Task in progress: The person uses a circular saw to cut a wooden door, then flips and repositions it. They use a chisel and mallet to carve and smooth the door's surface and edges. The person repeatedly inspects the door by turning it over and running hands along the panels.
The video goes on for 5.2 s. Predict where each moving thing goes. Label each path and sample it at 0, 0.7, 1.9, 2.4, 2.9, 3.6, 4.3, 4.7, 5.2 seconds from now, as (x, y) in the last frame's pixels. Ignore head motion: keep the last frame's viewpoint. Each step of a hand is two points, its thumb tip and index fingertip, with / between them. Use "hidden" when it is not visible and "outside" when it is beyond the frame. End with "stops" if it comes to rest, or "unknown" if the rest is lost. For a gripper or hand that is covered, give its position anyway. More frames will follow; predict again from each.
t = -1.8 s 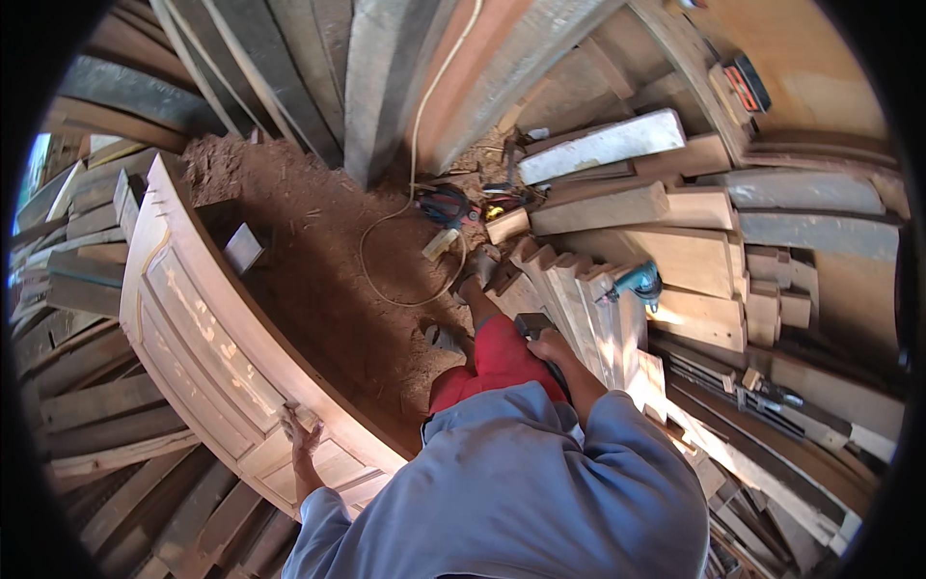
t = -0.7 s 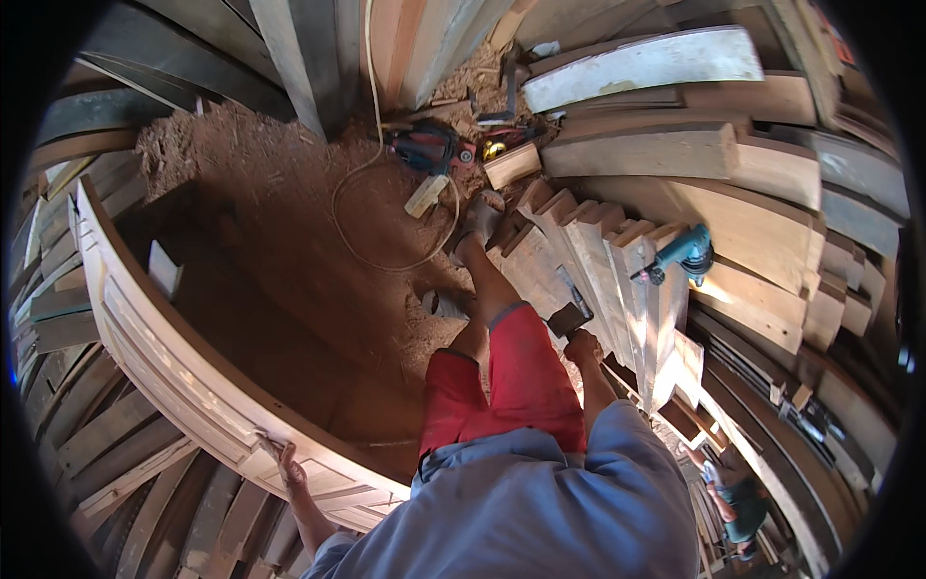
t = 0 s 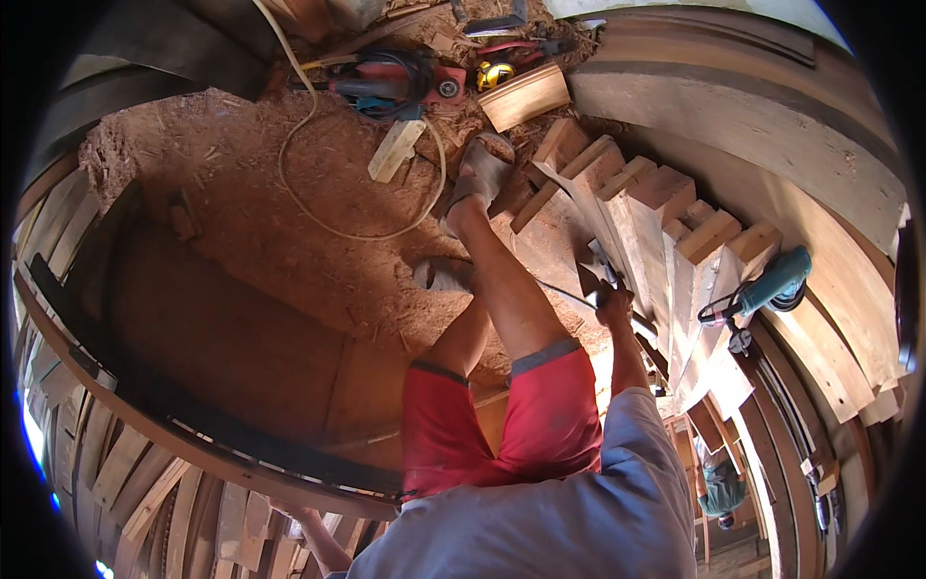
dark square-headed mallet: (598, 287) (590, 284) (564, 311) (281, 547) outside outside outside outside outside
wooden-handled chisel: (606, 269) (599, 272) (644, 459) outside (239, 516) (252, 503) (232, 489) (269, 487) (270, 485)
left hand: (282, 482)/(276, 470) (289, 476)/(276, 472) (415, 530)/(323, 543) outside (227, 521)/(217, 515) (264, 502)/(253, 494) (208, 483)/(206, 478) (256, 481)/(260, 478) (254, 483)/(258, 480)
right hand: (603, 299)/(596, 282) (599, 304)/(596, 292) (549, 363)/(558, 327) (243, 544)/(261, 523) outside outside (242, 576)/(245, 574) outside outside

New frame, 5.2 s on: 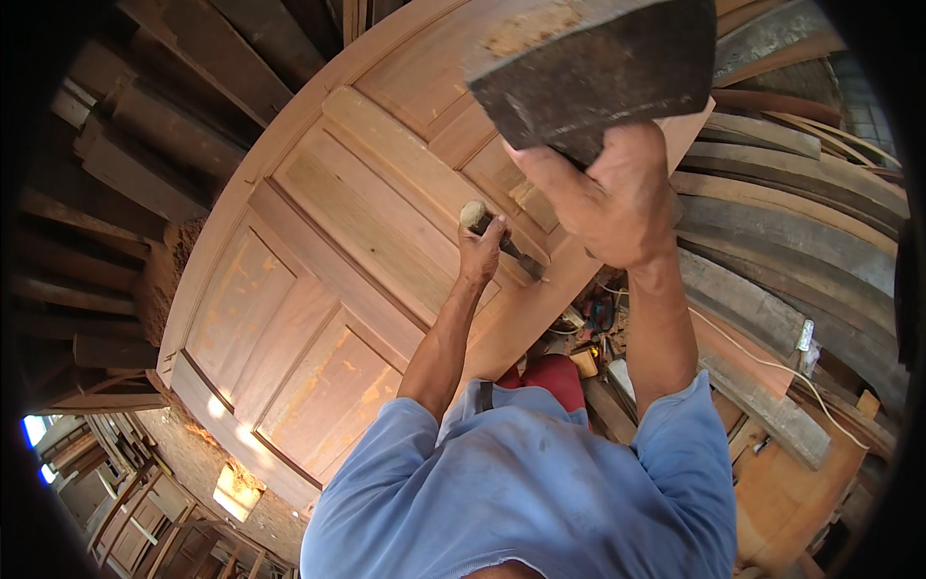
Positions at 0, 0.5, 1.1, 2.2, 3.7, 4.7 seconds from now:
dark square-headed mallet: (600, 101) (438, 149) (615, 271) (629, 430) (542, 428) (413, 403)
wooden-handled chisel: (502, 242) (509, 258) (495, 316) (504, 388) (396, 399) (327, 472)
left hand: (502, 215)/(496, 217) (506, 232)/(500, 232) (534, 323)/(545, 287) (536, 409)/(546, 395) (442, 394)/(440, 353) (307, 454)/(301, 449)
right hand: (517, 155)/(520, 127) (453, 173)/(462, 157) (590, 280)/(594, 280) (628, 411)/(627, 408) (524, 438)/(529, 436) (405, 416)/(406, 402)

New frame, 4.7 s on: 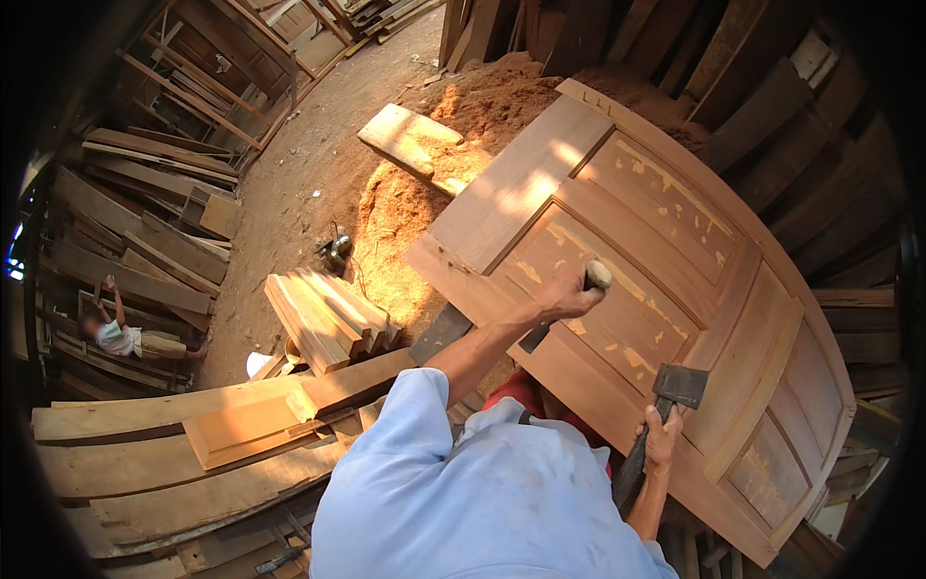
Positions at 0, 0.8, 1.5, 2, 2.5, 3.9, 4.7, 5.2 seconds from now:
dark square-headed mallet: (666, 413) (626, 202) (539, 219) (632, 165) (555, 201) (631, 188) (576, 256) (632, 271)
wooden-handled chisel: (564, 307) (471, 210) (444, 237) (481, 224) (487, 233) (507, 241) (475, 252) (527, 205)
left hand: (601, 292)/(600, 282) (501, 193)/(495, 191) (474, 222)/(471, 220) (511, 205)/(505, 203) (515, 215)/(512, 210) (540, 228)/(534, 221) (512, 239)/(503, 236) (567, 222)/(571, 211)
right hand: (652, 405)/(655, 403) (614, 193)/(620, 193) (525, 231)/(532, 226) (610, 161)/(617, 162) (546, 205)/(554, 202) (603, 185)/(609, 186) (560, 265)/(564, 266) (613, 265)/(623, 269)

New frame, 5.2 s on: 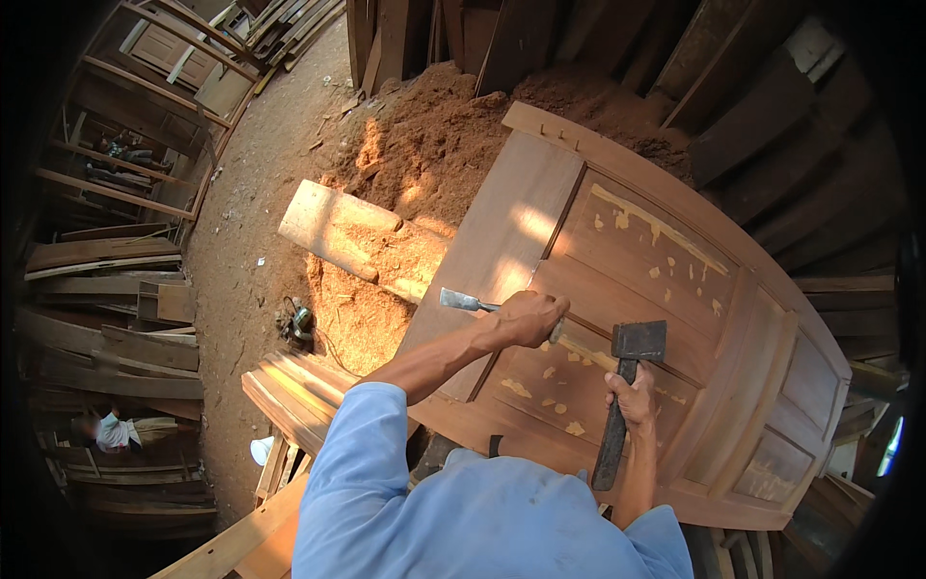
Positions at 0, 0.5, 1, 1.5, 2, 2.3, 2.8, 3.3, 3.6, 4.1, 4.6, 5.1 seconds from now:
dark square-headed mallet: (629, 376) (645, 373) (685, 332) (633, 280) (649, 271) (700, 295) (626, 274) (593, 225) (588, 301) (621, 398) (698, 494) (713, 504)
wooden-handled chisel: (499, 310) (604, 205) (606, 184) (601, 189) (589, 176) (588, 169) (571, 169) (563, 159) (489, 167) (532, 203) (716, 373) (758, 372)
left hand: (549, 324)/(552, 307) (613, 241)/(627, 235) (620, 218)/(634, 202) (614, 221)/(630, 208) (604, 211)/(618, 199) (606, 202)/(616, 189) (587, 202)/(599, 191) (576, 192)/(586, 182) (528, 175)/(532, 148) (569, 227)/(578, 219) (705, 399)/(717, 400) (746, 399)/(756, 402)
right hand: (609, 374)/(619, 372) (627, 373)/(633, 371) (668, 322)/(674, 318) (616, 264)/(624, 264) (631, 259)/(638, 257) (683, 263)/(690, 265) (609, 265)/(612, 267) (590, 222)/(603, 221) (568, 302)/(573, 302) (607, 396)/(609, 400) (689, 492)/(687, 489) (708, 503)/(704, 503)

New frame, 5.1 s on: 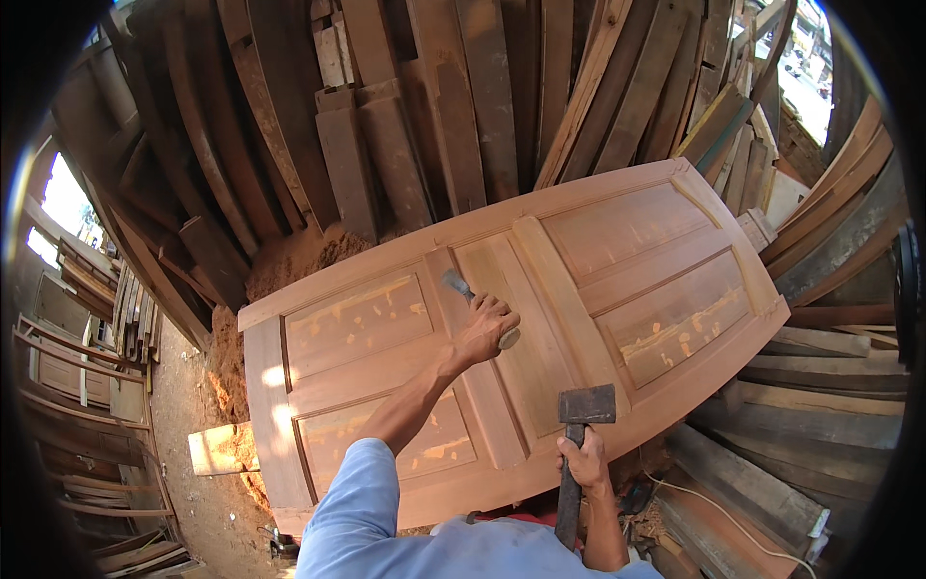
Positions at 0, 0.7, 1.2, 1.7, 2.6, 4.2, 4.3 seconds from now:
dark square-headed mallet: (577, 434) (571, 356) (585, 320) (499, 321) (562, 347) (564, 296) (566, 311)
wooden-handled chisel: (480, 308) (473, 259) (470, 259) (465, 266) (513, 258) (506, 241) (490, 252)
left hand: (504, 334)/(511, 326) (489, 283)/(502, 263) (486, 282)/(498, 270) (480, 287)/(492, 276) (522, 295)/(538, 283) (520, 270)/(534, 255) (511, 275)/(525, 259)
right hand: (562, 440)/(567, 441) (555, 356)/(560, 360) (571, 318)/(578, 317) (485, 318)/(493, 316) (545, 346)/(549, 350) (554, 302)/(557, 307) (554, 312)/(557, 316)

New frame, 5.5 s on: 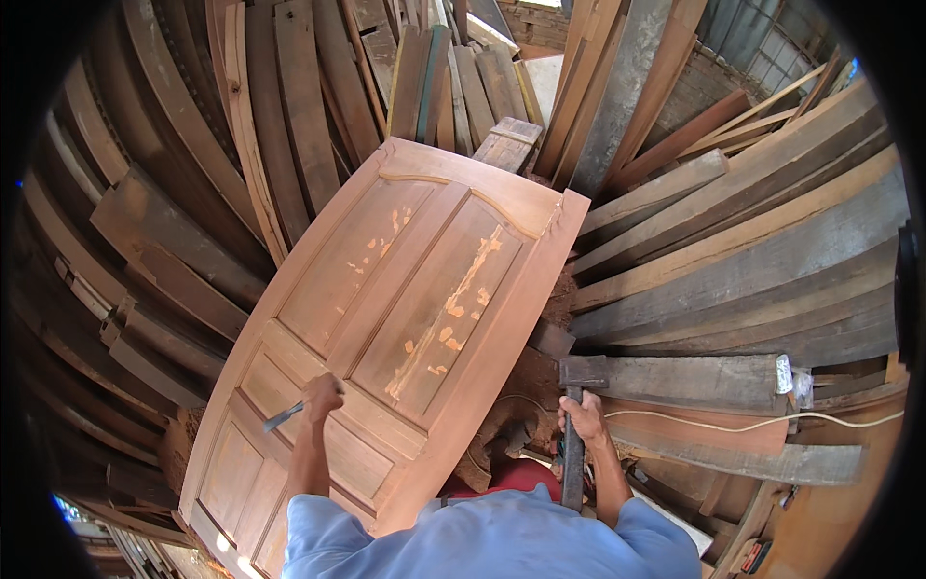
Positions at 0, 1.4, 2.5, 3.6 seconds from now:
dark square-headed mallet: (577, 402) (705, 331) (658, 302) (634, 289)
wooden-handled chisel: (302, 405) (578, 242) (592, 243) (582, 233)
left hand: (334, 401)/(337, 393) (603, 260)/(611, 248) (612, 263)/(622, 253) (601, 255)/(612, 247)
right hand: (562, 399)/(565, 403) (701, 318)/(702, 322) (647, 293)/(647, 298) (622, 279)/(622, 285)

